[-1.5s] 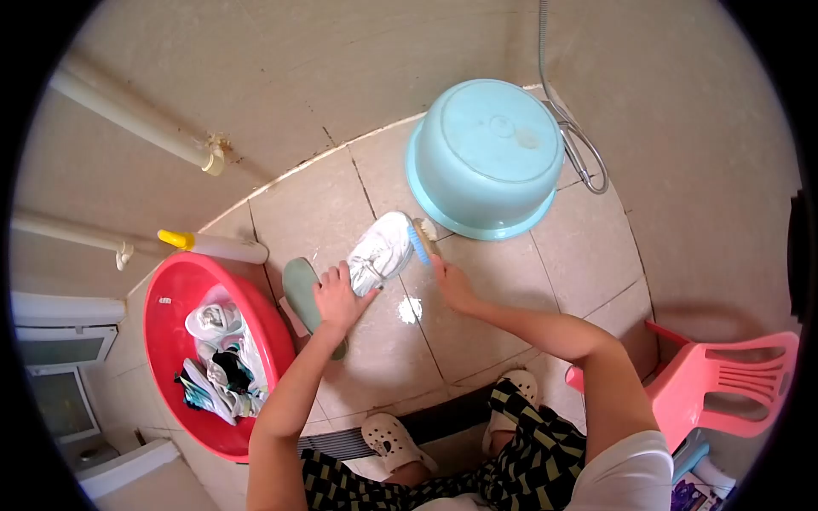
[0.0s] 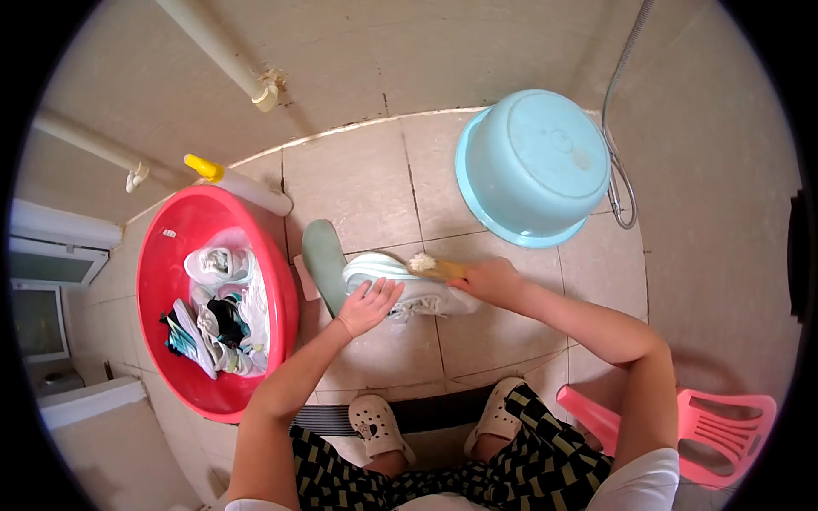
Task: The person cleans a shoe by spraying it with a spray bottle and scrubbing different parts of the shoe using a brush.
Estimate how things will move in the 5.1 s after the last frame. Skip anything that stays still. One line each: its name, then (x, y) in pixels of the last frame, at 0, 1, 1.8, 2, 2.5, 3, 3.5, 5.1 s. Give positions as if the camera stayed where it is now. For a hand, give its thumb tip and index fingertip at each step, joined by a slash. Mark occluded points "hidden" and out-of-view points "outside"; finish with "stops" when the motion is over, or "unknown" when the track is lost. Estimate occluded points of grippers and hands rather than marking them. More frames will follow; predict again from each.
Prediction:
white sneaker: (406, 289) (408, 285) (417, 285) (424, 282) (399, 294) (402, 302) (402, 291) (402, 291)
wooden brush with blue bristles: (437, 268) (422, 269) (445, 280) (457, 277) (433, 253) (402, 227) (449, 213) hidden
spray bottle with yellow nozzle: (240, 185) (240, 185) (240, 185) (240, 185) (240, 185) (240, 185) (240, 185) (352, 296)
left hand: (384, 301)/(398, 285) (382, 293)/(401, 279) (379, 249)/(372, 234) (385, 241)/(386, 229) (401, 248)/(404, 239) (399, 246)/(401, 245) (310, 197)/(285, 187) (396, 265)/(388, 261)
right hand: (450, 284)/(469, 282) (431, 283)/(447, 286) (457, 294)/(465, 302) (465, 281)/(475, 304) (441, 270)/(460, 271) (407, 246)/(431, 245) (460, 224)/(468, 250) unknown

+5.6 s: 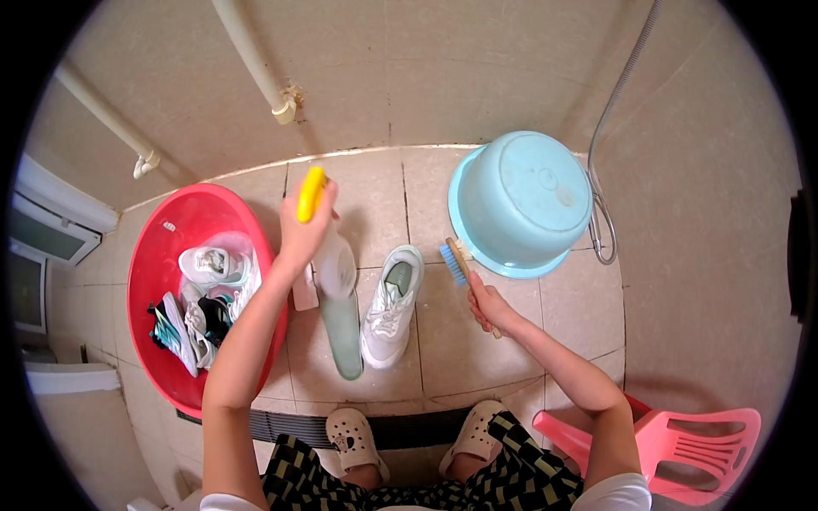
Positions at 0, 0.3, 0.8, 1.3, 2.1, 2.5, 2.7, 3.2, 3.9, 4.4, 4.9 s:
wooden brush with blue bristles: (459, 264) (451, 265) (444, 263) (436, 259) (433, 258) (426, 261) (426, 261) (446, 260) (451, 276) (411, 262) (419, 261)
spray bottle with yellow nozzle: (326, 236) (309, 193) (319, 187) (302, 183) (259, 191) stops
left hand: (339, 191)/(336, 192) (310, 164)/(289, 158) (335, 191)/(310, 169) (315, 192)/(297, 188) (288, 201)/(264, 206) (404, 273)/(393, 251) (401, 273)/(401, 260) (406, 268)/(404, 255) (408, 265)/(406, 256) (400, 276)/(398, 264) (402, 277)/(403, 263)
right hand: (473, 272)/(479, 304) (465, 276)/(471, 306) (457, 272)/(462, 299) (447, 276)/(457, 288) (442, 276)/(464, 276) (435, 279)/(459, 277) (433, 278)/(458, 273) (452, 280)/(475, 280) (458, 297)/(481, 292) (418, 278)/(441, 277) (426, 279)/(451, 273)

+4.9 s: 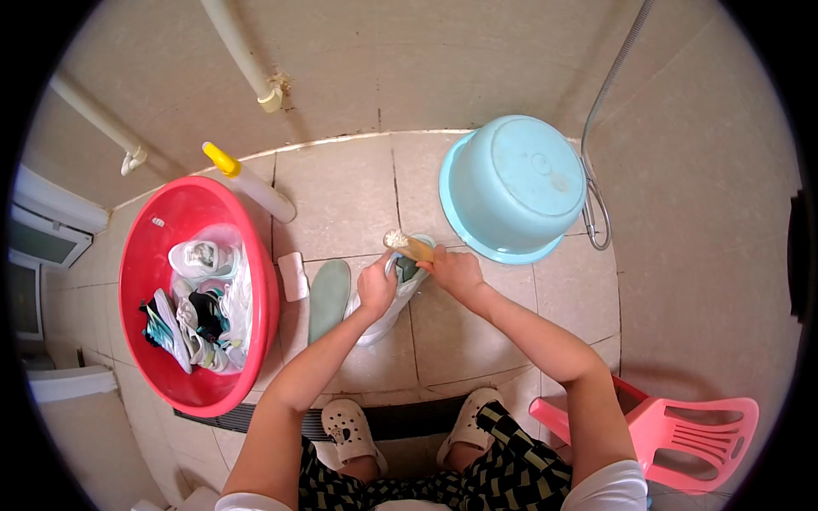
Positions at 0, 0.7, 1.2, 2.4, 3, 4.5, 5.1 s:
wooden brush with blue bristles: (410, 248) (432, 249) (450, 257) (440, 252) (430, 277) (429, 236) (430, 264)
left hand: (394, 264)/(394, 250) (393, 263)/(393, 252) (386, 264)/(383, 254) (397, 242)/(395, 233) (395, 243)/(394, 234) (401, 246)/(405, 232) (399, 266)/(406, 264)
right hand: (418, 265)/(443, 260) (440, 269)/(463, 265) (455, 278)/(476, 276) (444, 271)/(463, 270) (437, 296)/(452, 297) (440, 250)/(444, 270) (441, 280)/(444, 300)

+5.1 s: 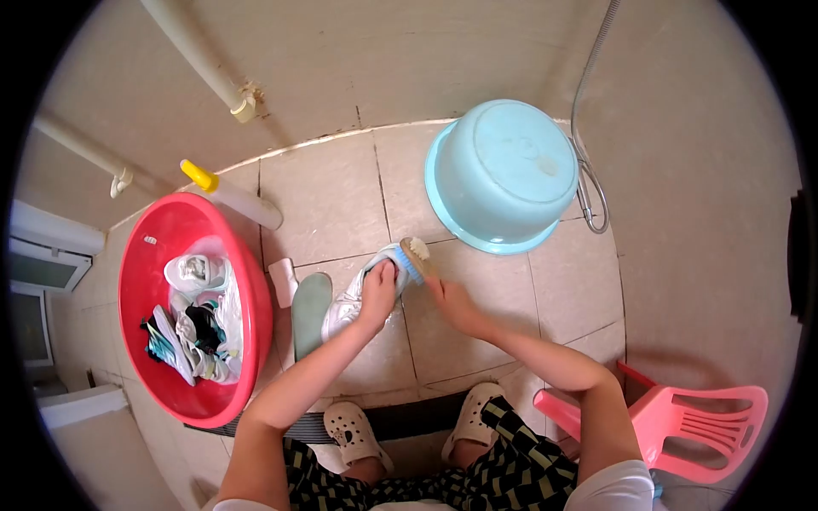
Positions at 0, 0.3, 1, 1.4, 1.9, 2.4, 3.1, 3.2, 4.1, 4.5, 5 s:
wooden brush with blue bristles: (417, 262) (399, 252) (417, 242) (389, 247) (398, 231) (403, 247) (408, 257) (402, 252) (410, 256) (404, 239) (410, 261)
left hand: (387, 265)/(394, 262) (385, 253)/(390, 262) (385, 254)/(390, 270) (381, 256)/(385, 267) (382, 256)/(390, 271) (385, 253)/(389, 266) (388, 255)/(386, 273) stops
right hand: (429, 278)/(435, 297) (408, 265)/(419, 286) (429, 253)/(434, 268) (398, 260)/(409, 279) (408, 238)/(417, 260) (413, 257)/(420, 273) (421, 269)/(431, 289) (412, 266)/(422, 280) (425, 266)/(431, 283) (411, 249)/(420, 264) (425, 274)/(434, 293)

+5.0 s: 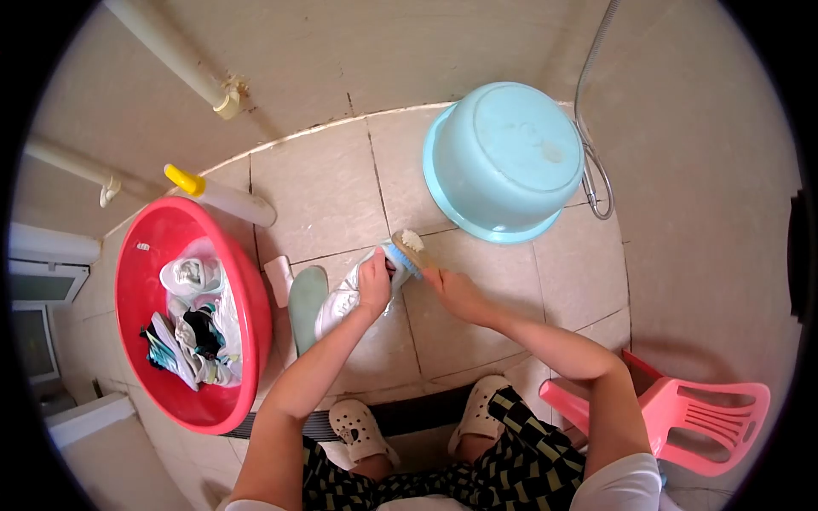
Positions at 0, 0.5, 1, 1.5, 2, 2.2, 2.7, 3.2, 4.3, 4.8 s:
white sneaker: (357, 293) (354, 293) (375, 253) (370, 231) (368, 231) (368, 230) (373, 232) (363, 230) (359, 237) (360, 239)
wooden brush with blue bristles: (410, 255) (389, 236) (456, 245) (422, 275) (410, 255) (409, 251) (438, 220) (416, 250) (415, 255) (407, 215)
left hand: (378, 249)/(390, 270) (379, 250)/(389, 270) (422, 277)/(408, 276) (411, 280)/(411, 268) (409, 277)/(407, 269) (412, 275)/(405, 274) (415, 266)/(408, 267) (411, 268)/(406, 265) (403, 280)/(396, 278) (398, 281)/(393, 279)
right hand: (426, 269)/(437, 288) (397, 244)/(411, 258) (469, 262)/(467, 278) (436, 294)/(441, 303) (420, 275)/(435, 280) (419, 271)/(434, 276) (443, 245)/(444, 257) (427, 269)/(432, 285) (429, 274)/(438, 278) (415, 229)/(425, 246)

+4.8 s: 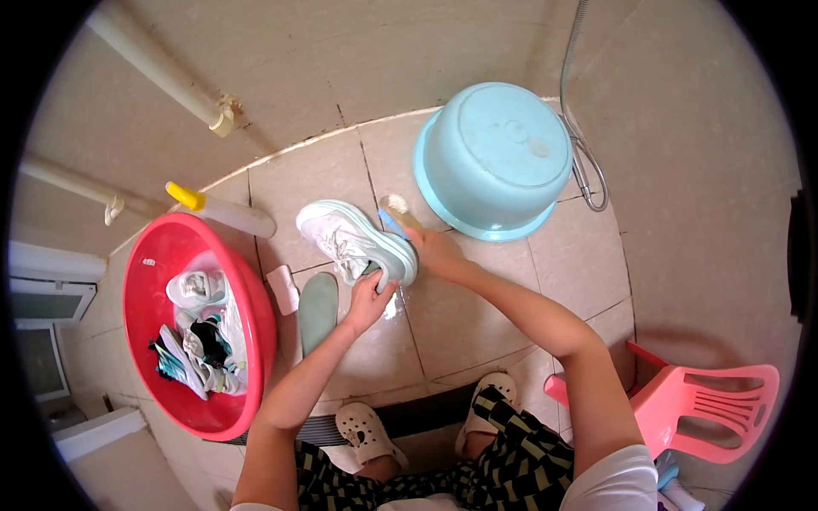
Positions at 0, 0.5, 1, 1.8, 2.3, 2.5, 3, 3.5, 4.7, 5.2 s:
white sneaker: (355, 245) (352, 242) (353, 238) (346, 222) (344, 231) (353, 237) (354, 230) (376, 268) (365, 294) (363, 293)
wooden brush with blue bristles: (400, 220) (425, 265) (404, 227) (423, 231) (380, 200) (385, 194) (402, 195) (377, 204) (373, 227) (382, 215)
left hand: (394, 283)/(390, 282) (395, 274)/(392, 273) (392, 271)/(393, 266) (342, 224)/(353, 216) (335, 230)/(349, 222) (352, 242)/(364, 233) (323, 221)/(342, 212) (351, 233)/(363, 233) (347, 235)/(358, 240) (354, 237)/(360, 245)
right hand: (408, 232)/(420, 249) (436, 282)/(442, 294) (411, 242)/(420, 258) (435, 258)/(446, 267) (391, 228)/(412, 239) (393, 210)/(416, 228) (417, 228)/(439, 236) (389, 229)/(418, 230) (380, 240)/(397, 252) (391, 224)/(394, 228)

